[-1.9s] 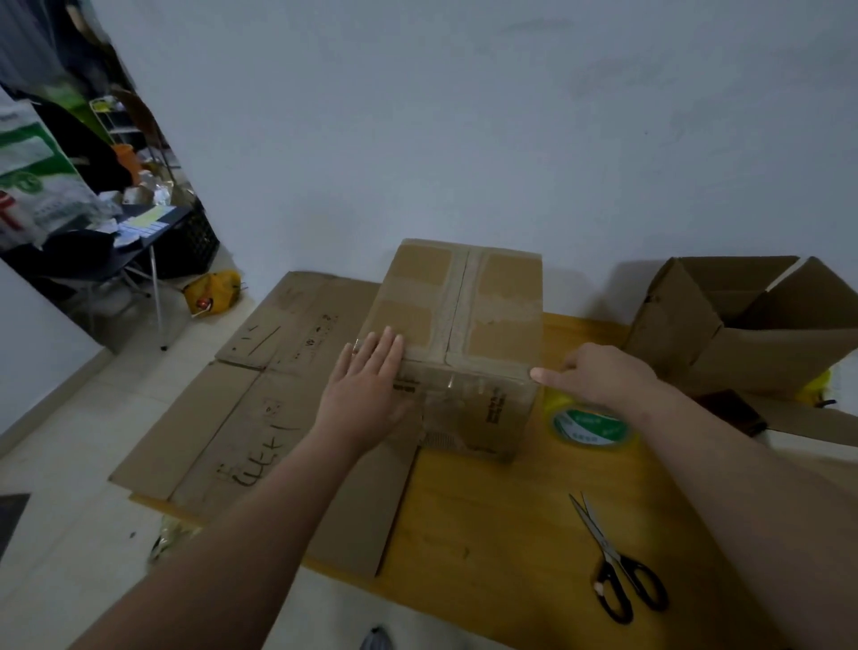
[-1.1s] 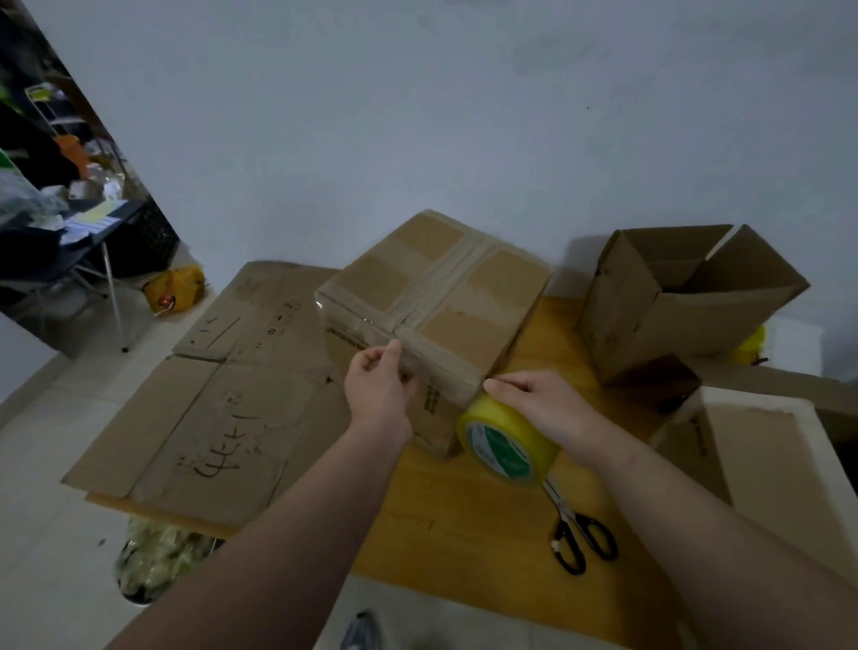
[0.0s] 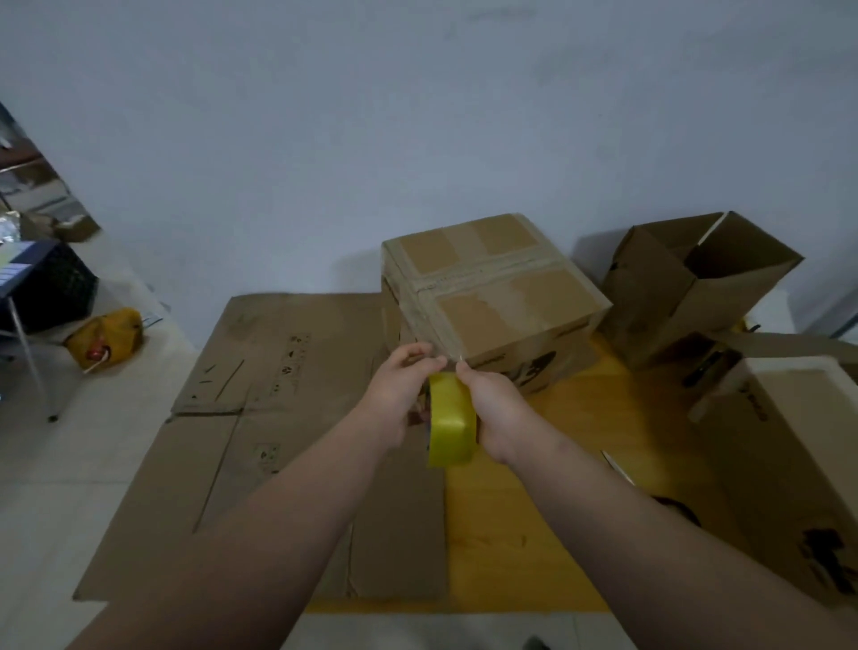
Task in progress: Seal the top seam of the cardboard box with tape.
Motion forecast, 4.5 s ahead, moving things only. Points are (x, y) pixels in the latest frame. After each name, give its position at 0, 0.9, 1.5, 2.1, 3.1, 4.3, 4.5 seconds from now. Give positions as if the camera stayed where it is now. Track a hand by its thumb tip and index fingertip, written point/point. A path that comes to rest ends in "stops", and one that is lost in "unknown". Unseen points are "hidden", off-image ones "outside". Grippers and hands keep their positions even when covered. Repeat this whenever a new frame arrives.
taped cardboard box with black logo: (491, 303) (505, 309) (520, 310) (517, 306) (515, 320) stops
yellowish roll of packing tape: (450, 420) (446, 405) (440, 404) (439, 431) (441, 417) (437, 431) (443, 432)
black-handled scissors: (650, 496) (650, 496) (650, 496) (650, 496) (650, 496) (535, 399) (523, 399)
left hand: (448, 357)/(439, 352) (443, 363)/(412, 356) (437, 373)/(408, 364) (431, 386)/(413, 388) (498, 398)/(491, 377) (438, 396)/(405, 392) (429, 393)/(428, 397)
right hand: (453, 360)/(442, 379) (469, 351)/(454, 300) (432, 346)/(419, 307) (434, 362)/(437, 320) (539, 389)/(525, 375) (529, 427)/(517, 404) (512, 416)/(502, 402)

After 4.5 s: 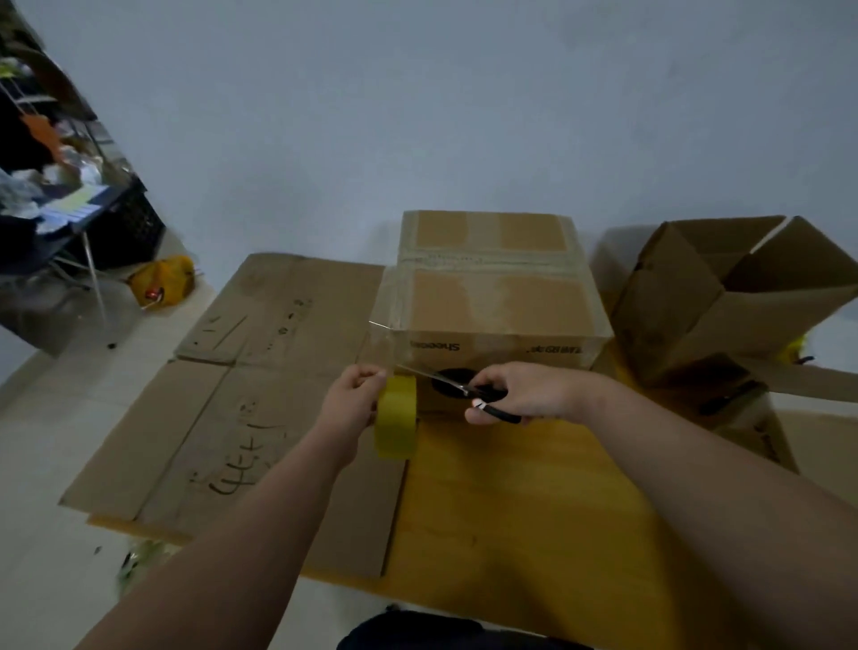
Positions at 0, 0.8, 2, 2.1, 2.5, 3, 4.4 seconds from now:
yellowish roll of packing tape: (395, 415) (385, 421) (380, 451) (401, 463) (497, 498) (538, 481) (524, 466)
black-handled scissors: (472, 394) (433, 380) (424, 417) (458, 440) (635, 523) (644, 561) (644, 561)
left hand: (388, 373)/(388, 377) (381, 370)/(384, 372) (377, 400)/(386, 396) (399, 408)/(406, 409) (502, 447)/(503, 447) (565, 465)/(564, 430) (561, 484)/(556, 467)
right hand: (460, 411)/(461, 395) (436, 401)/(445, 384) (417, 439)/(427, 418) (445, 452)/(452, 430) (621, 541)/(646, 526) (554, 440)/(564, 444) (565, 461)/(566, 468)

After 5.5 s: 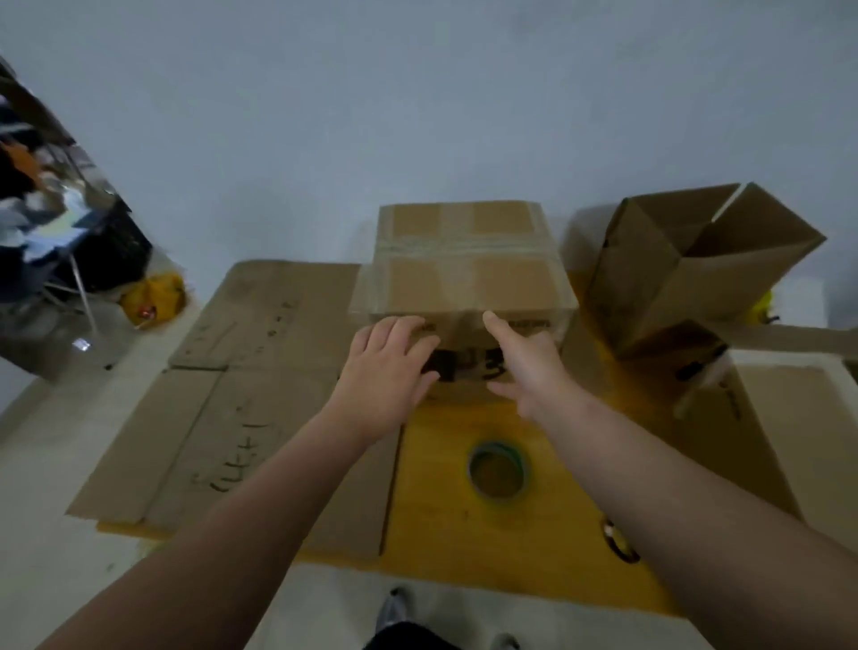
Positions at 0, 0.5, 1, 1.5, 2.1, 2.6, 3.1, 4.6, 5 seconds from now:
taped cardboard box with black logo: (469, 292) (450, 279) (457, 293) (402, 278) (404, 297) stops
left hand: (427, 385)/(425, 348) (363, 274)/(368, 274) (368, 229)/(380, 220) (296, 203)/(313, 199) (370, 331)/(342, 274) (454, 349)/(467, 291) (450, 352)/(467, 293) (310, 352)/(308, 296) (338, 309)/(363, 288)
right hand: (486, 313)/(534, 325) (462, 299)/(528, 315) (482, 327)/(514, 325) (463, 253)/(492, 245) (461, 276)/(487, 268) (493, 337)/(470, 319) (480, 348)/(483, 333) (440, 330)/(461, 324) (332, 302)/(368, 271)

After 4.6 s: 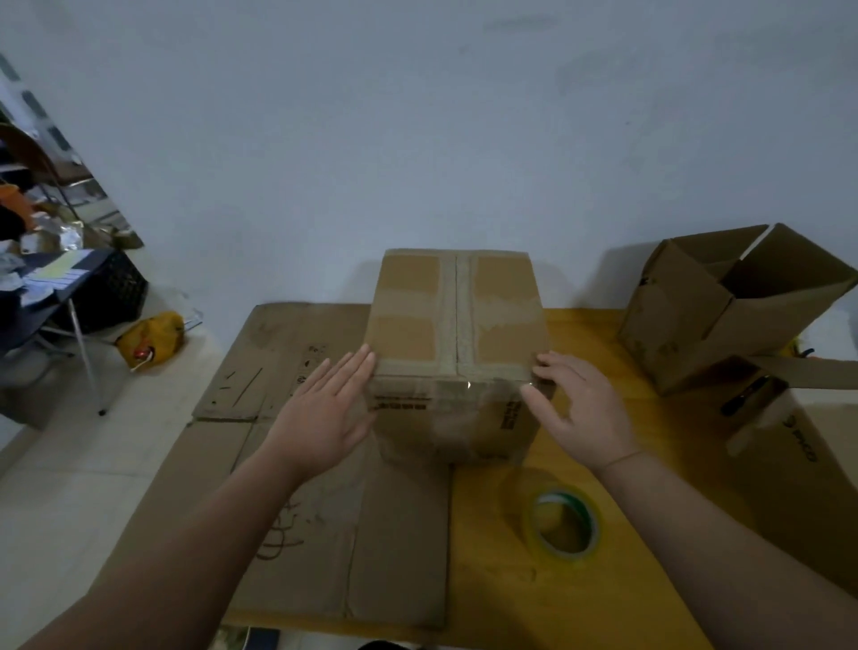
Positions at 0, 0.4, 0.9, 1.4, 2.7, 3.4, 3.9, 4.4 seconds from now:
taped cardboard box with black logo: (456, 348) (470, 352) (466, 354) (454, 352) (470, 353) (476, 374) (468, 369) (473, 333)
left hand: (380, 409)/(375, 350) (412, 364)/(426, 339) (437, 390)/(437, 318) (498, 382)/(498, 325) (403, 375)/(388, 359) (423, 265)/(422, 248) (404, 240)/(392, 235) (357, 173)/(357, 184)
right hand: (521, 384)/(531, 374) (407, 357)/(429, 321) (438, 363)/(455, 321) (505, 391)/(514, 335) (546, 337)/(552, 318) (493, 270)/(523, 254) (501, 236)/(513, 261) (543, 182)/(545, 212)

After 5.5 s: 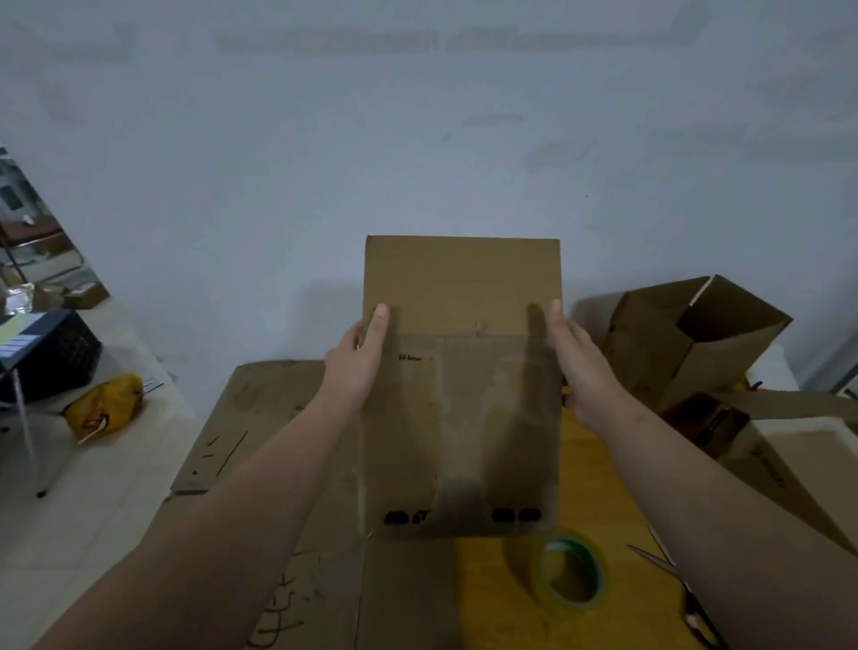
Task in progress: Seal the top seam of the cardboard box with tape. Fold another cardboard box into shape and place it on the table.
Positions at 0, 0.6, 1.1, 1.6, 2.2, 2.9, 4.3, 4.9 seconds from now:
taped cardboard box with black logo: (461, 395) (576, 353) (590, 353) (572, 376) stops
cardboard box with handwritten marks: (288, 523) (288, 523) (288, 523) (288, 523) (312, 512) (264, 541) (322, 406) (349, 380)
left hand: (379, 303)/(366, 319) (548, 384)/(524, 346) (558, 384)/(530, 352) (357, 484)/(348, 463) outside/(244, 592) (372, 594)/(355, 573) (56, 246)/(92, 271) (32, 220)/(100, 259)
right hand: (553, 294)/(545, 318) (664, 361)/(674, 338) (625, 383)/(625, 354) (442, 481)/(448, 451) (415, 590)/(468, 572) (326, 619)/(363, 559) (350, 313)/(352, 283) (441, 281)/(432, 241)

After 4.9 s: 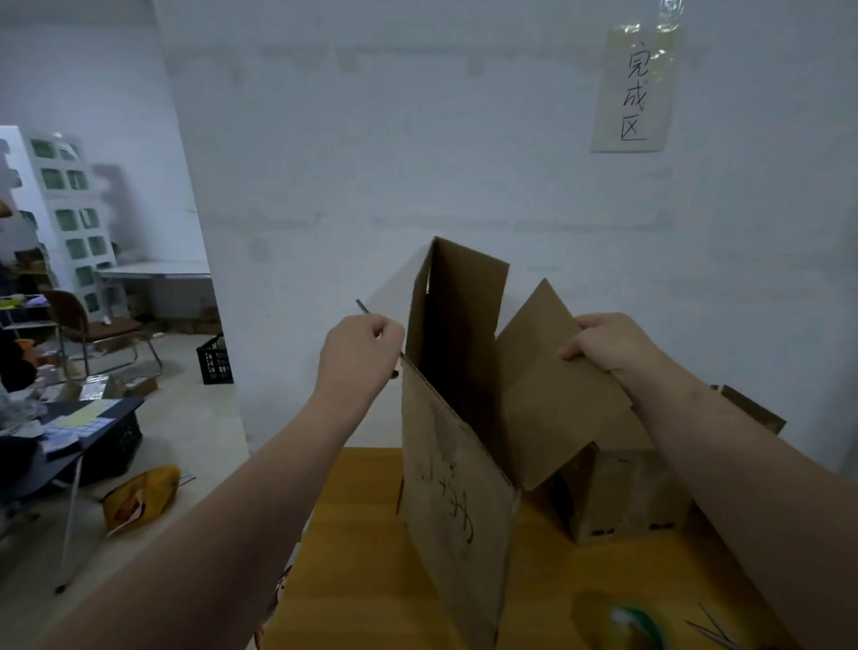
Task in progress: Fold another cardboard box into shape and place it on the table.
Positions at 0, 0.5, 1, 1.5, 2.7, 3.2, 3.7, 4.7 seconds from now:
cardboard box with handwritten marks: (476, 429) (430, 476) (404, 467) (404, 471) (446, 475) (443, 471) (439, 467) (415, 517)
left hand: (388, 319)/(398, 339) (399, 363)/(389, 408) (427, 420)/(395, 381) (418, 424)/(394, 351) (374, 362)/(351, 351) (354, 378)/(340, 324) (432, 449)/(434, 422) (335, 458)/(326, 440)
right hand: (566, 356)/(554, 338) (536, 405)/(534, 382) (537, 428)/(540, 410) (513, 430)/(522, 411) (517, 385)/(513, 364) (407, 441)/(433, 419) (515, 419)/(509, 348) (494, 449)/(514, 456)

